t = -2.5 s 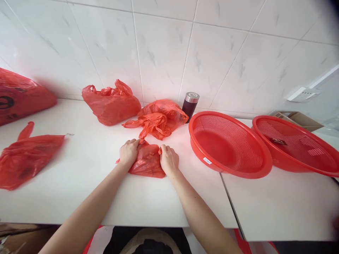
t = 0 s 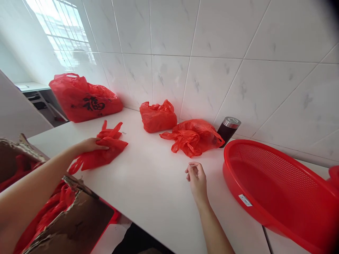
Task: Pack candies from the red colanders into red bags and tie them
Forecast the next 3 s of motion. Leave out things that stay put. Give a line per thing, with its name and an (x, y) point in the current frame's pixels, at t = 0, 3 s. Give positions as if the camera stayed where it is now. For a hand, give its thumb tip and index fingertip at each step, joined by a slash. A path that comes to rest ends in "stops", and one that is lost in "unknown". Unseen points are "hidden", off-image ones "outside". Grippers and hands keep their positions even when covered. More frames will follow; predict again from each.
red plastic candy bag: (103, 153) (137, 151)
red plastic colander: (335, 174) (272, 166)
left hand: (108, 147)/(103, 142) (195, 148)/(198, 139)
right hand: (190, 165)/(189, 166) outside

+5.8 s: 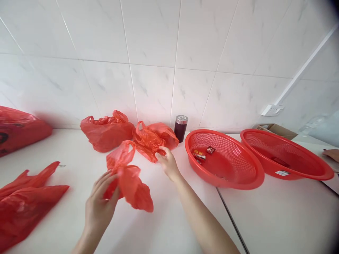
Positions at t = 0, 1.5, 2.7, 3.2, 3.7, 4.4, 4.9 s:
red plastic candy bag: hidden (155, 201) (155, 208) (155, 208) (165, 221) (166, 208) (165, 209)
red-yellow and dark candy packets: (199, 156) (199, 156) (199, 156) (202, 153) (165, 196) (172, 195) (172, 195)
pair of small red candy packets: (219, 171) (219, 171) (219, 171) (219, 171) (219, 171) (210, 171) (205, 171)
right hand: (155, 152)/(158, 146) (177, 241)/(188, 240) (203, 154)/(201, 144) (202, 163)/(198, 157) (169, 208)/(166, 194) (215, 179)/(207, 163) (209, 180)/(201, 172)

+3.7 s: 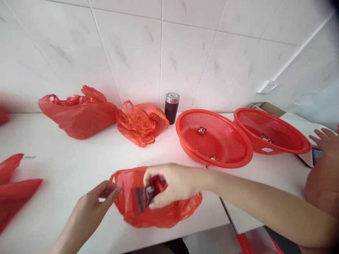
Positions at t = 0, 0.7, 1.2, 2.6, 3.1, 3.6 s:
red plastic candy bag: (158, 201) (158, 189) (157, 191) stops
red-yellow and dark candy packets: (148, 194) (163, 181) stops
pair of small red candy packets: (213, 158) (203, 155) (197, 154) (144, 190) stops
dark red and white candy packet: (202, 131) (202, 131) (202, 131) hidden (171, 152) (157, 201)
left hand: (123, 186)/(114, 192) (119, 192)/(122, 186) (122, 190)/(123, 189) (115, 188)/(121, 175) (110, 186)/(114, 173) (113, 199)/(117, 192)
right hand: (156, 202)/(153, 185) (206, 160)/(199, 145) (200, 162)/(193, 155) unknown

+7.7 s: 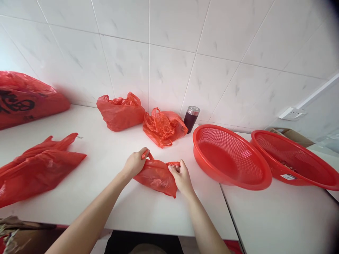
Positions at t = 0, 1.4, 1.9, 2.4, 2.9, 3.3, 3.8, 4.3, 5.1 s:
red plastic candy bag: (157, 176) (158, 175) (157, 177) (152, 172) (161, 176) (116, 176) (58, 173) (56, 173) (59, 168)
left hand: (147, 151)/(149, 158) (156, 162)/(153, 161) (148, 161)/(150, 165) (125, 164)/(128, 175) (154, 166)/(156, 162) (118, 159)/(116, 159) (38, 152)/(24, 146) (50, 165)/(40, 163) (57, 153)/(47, 151)
right hand: (170, 164)/(176, 168) (162, 163)/(167, 161) (165, 158)/(169, 162) (180, 154)/(180, 162) (175, 163)/(172, 163) (176, 159)/(177, 154) (172, 159)/(172, 156) (170, 160)/(170, 157) (168, 161)/(167, 160)

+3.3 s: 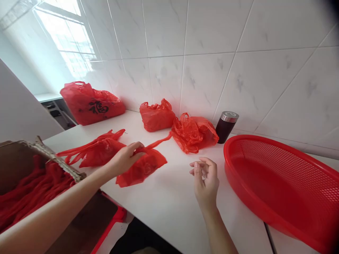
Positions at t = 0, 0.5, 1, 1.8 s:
red plastic candy bag: (142, 167) (110, 153) (109, 154) (111, 150)
left hand: (144, 152)/(144, 152) (103, 137)/(99, 132) (108, 147)/(104, 145) (112, 140)/(107, 138)
right hand: (197, 165)/(198, 160) (193, 165)/(194, 162) (191, 165)/(192, 162) (189, 166)/(188, 165)

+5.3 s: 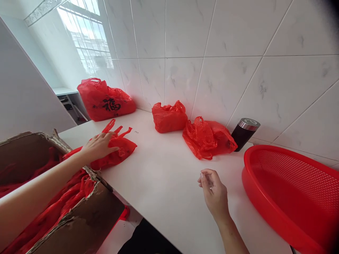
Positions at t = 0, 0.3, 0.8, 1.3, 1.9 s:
empty red plastic bag: (200, 140) (200, 140) (200, 140) (201, 135) (205, 145)
left hand: (124, 147)/(121, 135) (153, 177)/(157, 166) (196, 161)/(196, 152) (197, 161)/(198, 155) (183, 138)/(193, 142)
right hand: (203, 175)/(201, 175) (203, 174)/(201, 174) (207, 173)/(203, 170) (206, 147)/(208, 144) (232, 166)/(232, 164)

